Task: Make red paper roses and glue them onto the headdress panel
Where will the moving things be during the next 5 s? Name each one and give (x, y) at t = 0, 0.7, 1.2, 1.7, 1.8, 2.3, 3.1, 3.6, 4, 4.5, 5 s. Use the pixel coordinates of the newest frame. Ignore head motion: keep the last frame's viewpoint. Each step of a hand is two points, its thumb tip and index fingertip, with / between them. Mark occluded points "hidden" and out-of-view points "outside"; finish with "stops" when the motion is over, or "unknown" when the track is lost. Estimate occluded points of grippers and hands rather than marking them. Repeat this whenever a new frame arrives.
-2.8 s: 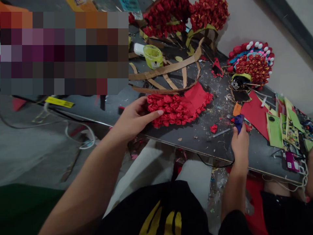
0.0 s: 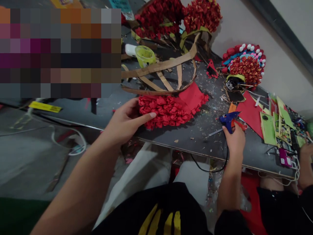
headdress panel with red roses and cardboard frame: (170, 108) (173, 110) (172, 110) (172, 110) (173, 110) (172, 110) (171, 109) (164, 102) (165, 103) (172, 109) (172, 110)
blue hot glue gun: (221, 124) (207, 129) (204, 128) (202, 126) (202, 126) (201, 126) (227, 117) (235, 115) (237, 118) stops
small red paper rose: hidden hidden hidden hidden hidden hidden hidden (206, 97) (203, 96) (190, 107) (186, 110)
left hand: (156, 113)/(154, 101) (158, 117)/(152, 104) (158, 117)/(153, 104) (158, 118)/(153, 104) (159, 118)/(153, 104) (158, 118)/(153, 104) (157, 116)/(151, 103) (149, 109)/(137, 98) (150, 110)/(142, 99) (157, 114)/(156, 105) (158, 116)/(156, 105)

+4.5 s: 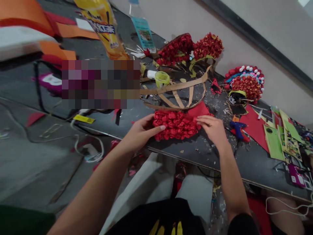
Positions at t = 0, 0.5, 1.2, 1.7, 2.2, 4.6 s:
left hand: (168, 126)/(166, 118) (168, 128)/(167, 118) (169, 129)/(169, 116) (164, 124)/(163, 111) (165, 124)/(162, 113) (164, 125)/(160, 116)
right hand: (201, 121)/(194, 122) (196, 124)/(187, 125) (195, 124)/(188, 124) (222, 128)/(218, 126) (224, 134)/(224, 138) (234, 130)/(239, 130)

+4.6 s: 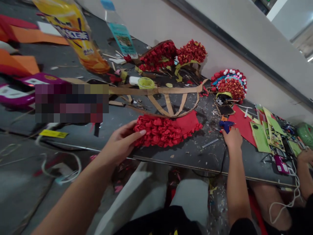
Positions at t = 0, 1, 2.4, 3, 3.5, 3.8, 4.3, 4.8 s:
headdress panel with red roses and cardboard frame: (166, 129) (172, 132) (172, 132) (173, 132) (175, 132) (175, 132) (174, 134) hidden
blue hot glue gun: (226, 126) (198, 144) (200, 144) (230, 129) (233, 126) (232, 129) stops
left hand: (150, 131)/(145, 122) (155, 133)/(151, 125) (154, 133)/(152, 124) (154, 133)/(154, 124) stops
right hand: (223, 130)/(228, 129) (195, 155)/(191, 152) (197, 154)/(194, 153) (225, 135)/(230, 132) (231, 128)/(239, 128) (215, 127)/(216, 122) (213, 126)/(210, 124) (208, 119)/(205, 117)

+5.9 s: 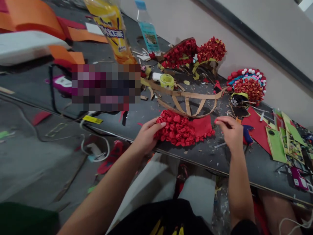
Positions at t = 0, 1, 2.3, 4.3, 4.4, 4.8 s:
headdress panel with red roses and cardboard frame: (184, 128) (179, 128) (172, 122) (199, 119) stops
small red paper rose: (217, 121) (192, 123) hidden hidden hidden hidden
left hand: (168, 125)/(166, 121) (167, 123)/(168, 116) (147, 115)/(148, 113) unknown
right hand: (218, 120)/(216, 119) (199, 127)/(188, 127) (240, 152)/(238, 151) unknown

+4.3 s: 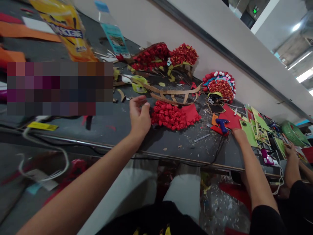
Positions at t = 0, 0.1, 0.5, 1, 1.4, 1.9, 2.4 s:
rectangular red paper sheet: hidden hidden (233, 117) (238, 122) (249, 110) (264, 92) (253, 96)

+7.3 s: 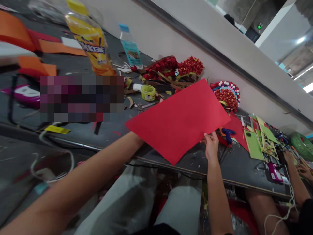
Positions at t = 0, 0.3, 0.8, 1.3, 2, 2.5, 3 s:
rectangular red paper sheet: (180, 121) (202, 116) (188, 122) (181, 122) (181, 123) (182, 122) (181, 135)
right hand: (205, 133)/(207, 130) (213, 134)/(214, 132) (205, 140)/(205, 130) (189, 147)/(180, 136) (185, 147)/(179, 135) (177, 151)/(177, 136) (201, 135)/(200, 128)

